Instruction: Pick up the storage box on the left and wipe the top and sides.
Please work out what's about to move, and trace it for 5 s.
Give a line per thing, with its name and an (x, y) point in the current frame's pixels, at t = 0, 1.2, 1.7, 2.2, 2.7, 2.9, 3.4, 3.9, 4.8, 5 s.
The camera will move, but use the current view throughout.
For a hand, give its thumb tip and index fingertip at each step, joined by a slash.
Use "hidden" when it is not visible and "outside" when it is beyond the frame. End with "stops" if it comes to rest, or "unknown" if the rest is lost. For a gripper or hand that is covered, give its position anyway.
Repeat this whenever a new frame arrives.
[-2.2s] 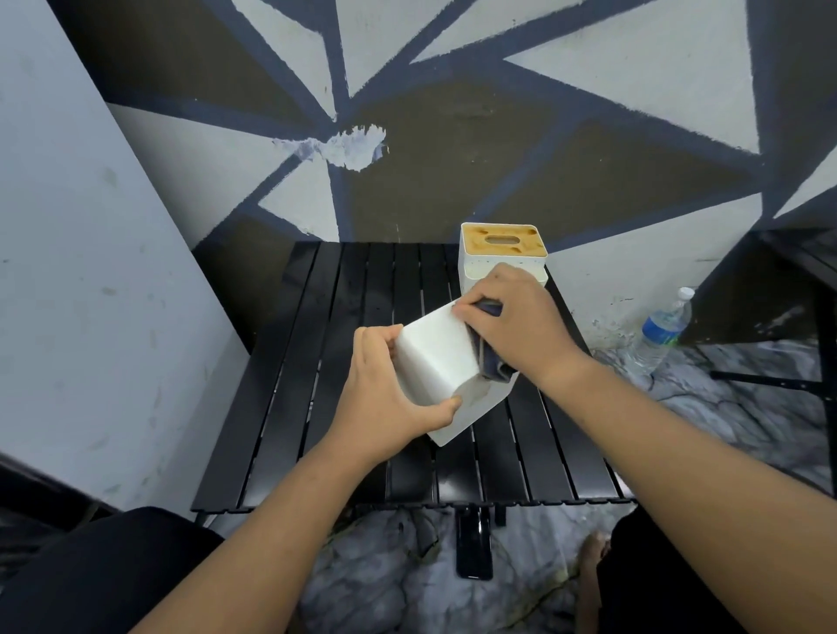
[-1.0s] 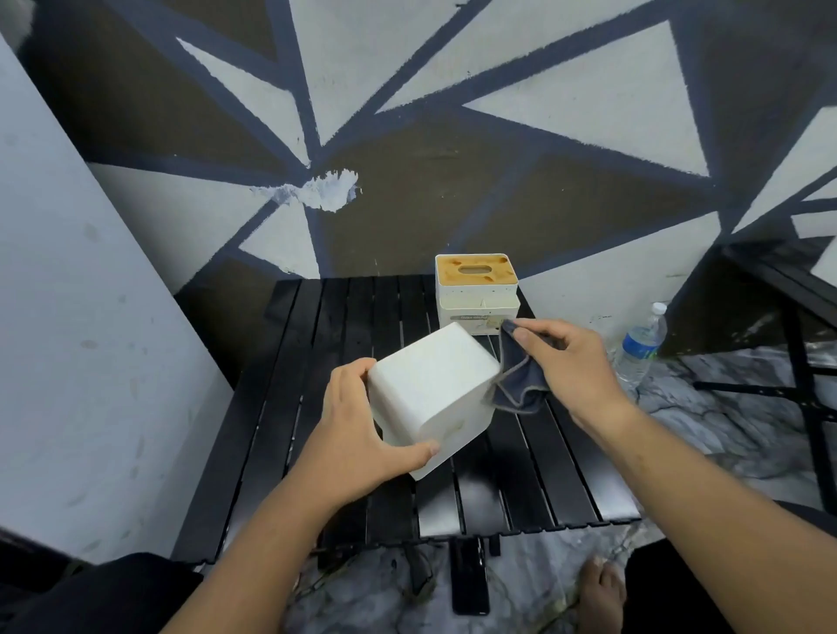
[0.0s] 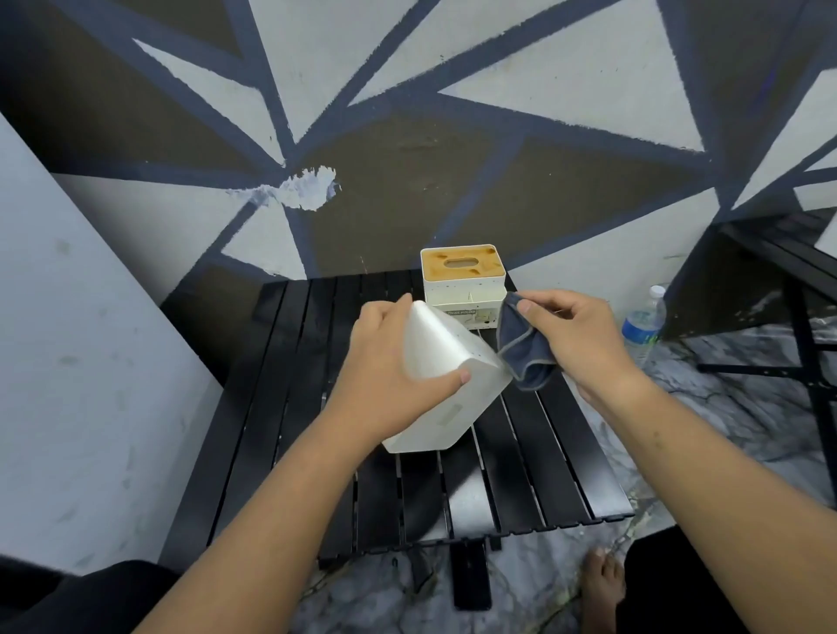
white storage box with wooden lid: (439, 379) (420, 412) (419, 415) (417, 413) (413, 410) (415, 409) (422, 407) stops
dark blue-grey cloth: (523, 346) (453, 363) (416, 416) (464, 377) (441, 422) (473, 410) (477, 392) (473, 381) (505, 375) (464, 354)
left hand: (467, 369)/(413, 292) (437, 447)/(375, 386) (432, 449)/(375, 385) (433, 448)/(373, 386) (435, 446)/(374, 384) (434, 447)/(373, 384) (437, 448)/(376, 385) stops
right hand: (524, 302)/(516, 294) (428, 332)/(416, 328) (383, 401)/(368, 394) (435, 350)/(423, 342) (422, 416)/(404, 407) (453, 380)/(438, 369) (463, 372)/(448, 360) (454, 366)/(442, 357) (485, 331)/(477, 322) (450, 349)/(437, 341)

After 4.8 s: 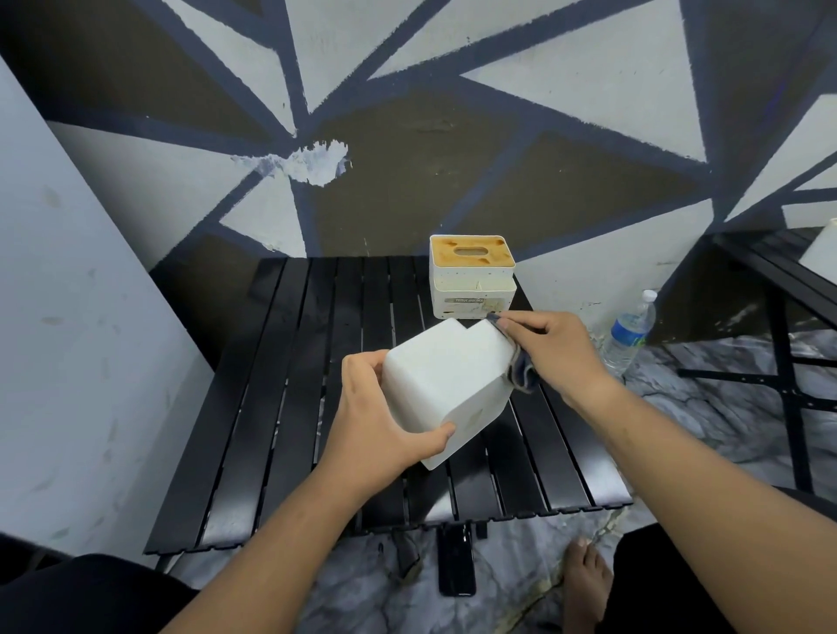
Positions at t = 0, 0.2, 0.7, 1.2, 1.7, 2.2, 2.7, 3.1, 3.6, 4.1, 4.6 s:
dark blue-grey cloth: (519, 361) (482, 337) (470, 328) (436, 349) (458, 384) (498, 371) (470, 392) (497, 363) (478, 375) (498, 362) (521, 359)
right hand: (502, 316)/(495, 307) (469, 331)/(455, 322) (452, 320)/(439, 314) (425, 336)/(410, 329) (432, 376)/(418, 368) (484, 349)/(472, 336) (439, 363)/(423, 355) (480, 339)/(466, 326) (464, 360)/(452, 347) (483, 341)/(472, 329) (509, 314)/(502, 304)

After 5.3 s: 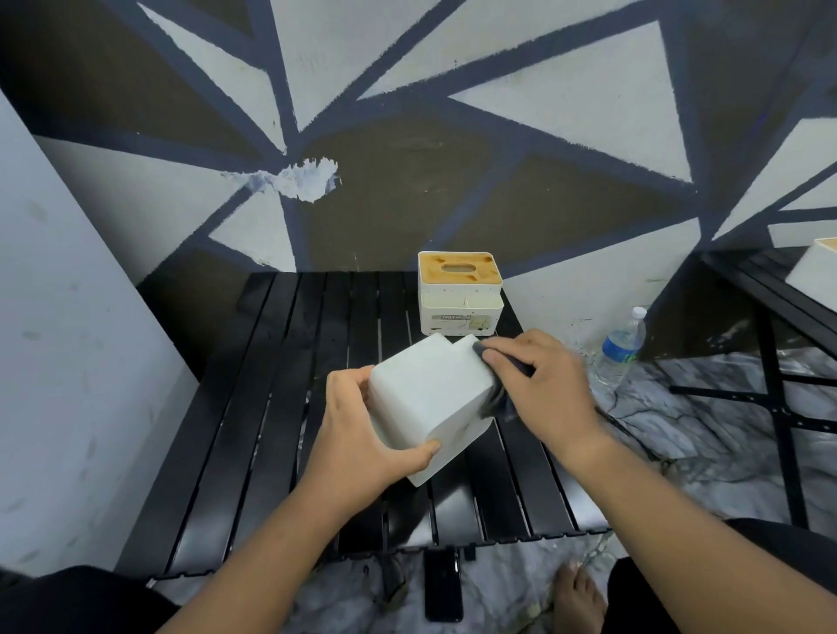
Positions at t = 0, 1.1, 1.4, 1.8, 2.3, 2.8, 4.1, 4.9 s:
white storage box with wooden lid: (432, 403) (434, 403) (436, 402) (446, 406) (433, 395) (399, 418) (387, 425) (390, 424)
dark blue-grey cloth: (498, 376) (512, 376) (509, 382) (524, 370) (516, 365) (465, 386) (404, 419) (433, 385)
left hand: (440, 449)/(380, 377) (444, 458)/(368, 351) (473, 414)/(427, 335) (497, 390)/(470, 325) (426, 410)/(411, 331) (399, 467)/(355, 406) (403, 463)/(353, 415) (400, 470)/(348, 416)
right hand: (491, 352)/(481, 339) (505, 327)/(499, 316) (498, 332)/(492, 323) (520, 320)/(513, 316) (516, 316)/(508, 305) (454, 364)/(440, 347) (386, 409)/(369, 397) (417, 374)/(400, 361)

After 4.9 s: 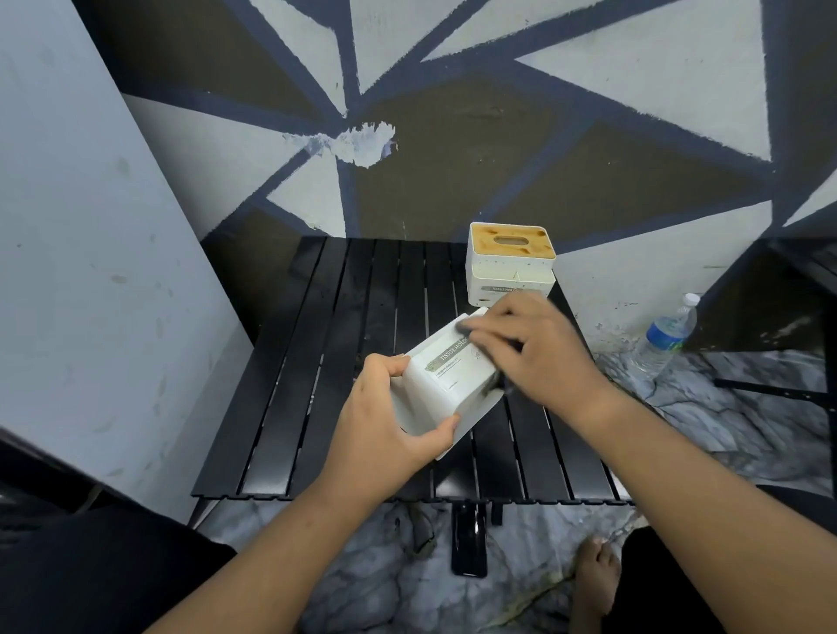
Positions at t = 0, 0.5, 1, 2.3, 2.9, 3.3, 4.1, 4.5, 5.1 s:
white storage box with wooden lid: (449, 379) (454, 378) (451, 379) (417, 367) (429, 377) (429, 373) (431, 384) stops
dark blue-grey cloth: (490, 346) (493, 332) (485, 369) (499, 396) (491, 338) (487, 363) (500, 446) (498, 437) (502, 421)
left hand: (457, 422)/(408, 369) (459, 418)/(410, 367) (457, 419)/(410, 367) (421, 366)/(406, 332) (415, 351)/(436, 323) (416, 354)/(433, 327) (445, 350)/(450, 349) stops
right hand: (476, 335)/(460, 322) (482, 319)/(468, 307) (472, 352)/(458, 337) (486, 350)/(471, 340) (486, 306)/(475, 288) (464, 366)/(451, 350) (493, 415)/(492, 410) (478, 406)/(478, 402) (485, 384)/(485, 383)

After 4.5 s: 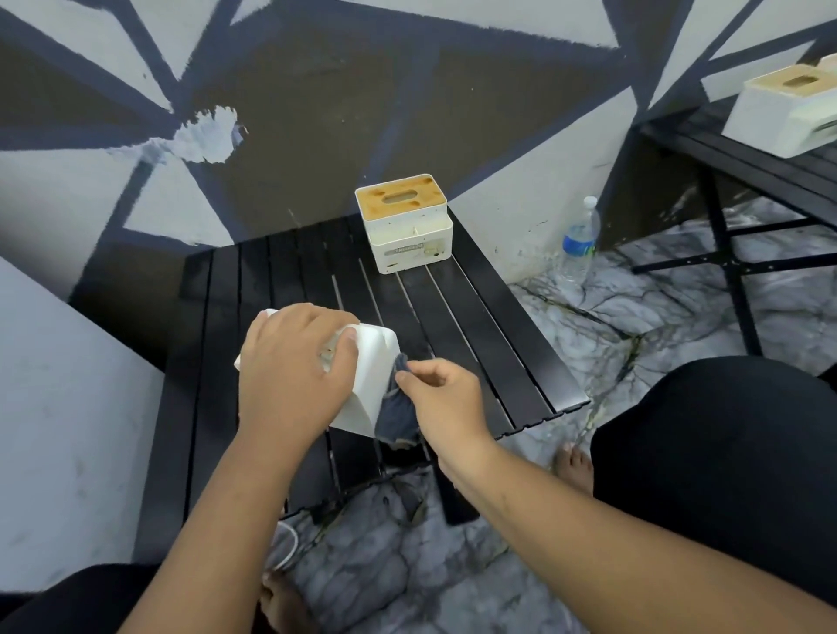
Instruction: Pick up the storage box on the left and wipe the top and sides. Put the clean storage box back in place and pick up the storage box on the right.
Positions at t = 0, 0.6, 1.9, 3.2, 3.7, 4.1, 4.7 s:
dark blue-grey cloth: (398, 407) (386, 393) (380, 366) (431, 366) (427, 403) (427, 403) hidden
left hand: (340, 332)/(353, 333) (340, 333)/(354, 333) (254, 326)/(238, 275) (303, 394)/(273, 334) (297, 378)/(262, 332) (272, 360)/(276, 358) (305, 400)/(285, 391)
right hand: (400, 374)/(399, 370) (397, 352)/(397, 350) (425, 315)/(424, 307) (454, 322)/(446, 319) (443, 311)/(440, 310) (378, 328)/(380, 292) (397, 385)/(408, 353)

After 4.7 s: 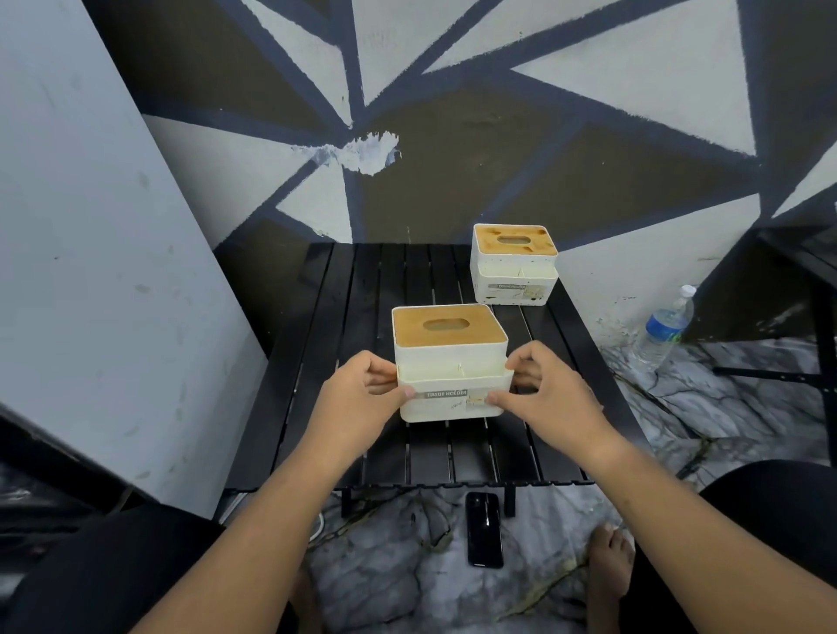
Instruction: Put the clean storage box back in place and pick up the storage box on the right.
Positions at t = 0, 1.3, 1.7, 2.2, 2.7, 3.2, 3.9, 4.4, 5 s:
white storage box with wooden lid: (451, 362) (444, 377) (447, 392) (445, 389) stops
dark blue-grey cloth: hidden (534, 395) (521, 388) (512, 391) (510, 389) (500, 451) (503, 398) (522, 397) (530, 406)
left hand: (412, 389)/(397, 376) (449, 378)/(435, 351) (461, 382)/(456, 362) (455, 383)/(457, 356) stops
right hand: (493, 402)/(511, 376) (524, 374)/(519, 357) (507, 365)/(501, 351) (491, 367)/(491, 357) (488, 366)/(495, 360) (480, 431)/(485, 421) (495, 380)/(494, 368) (508, 377)/(509, 365) (508, 376)/(506, 361)

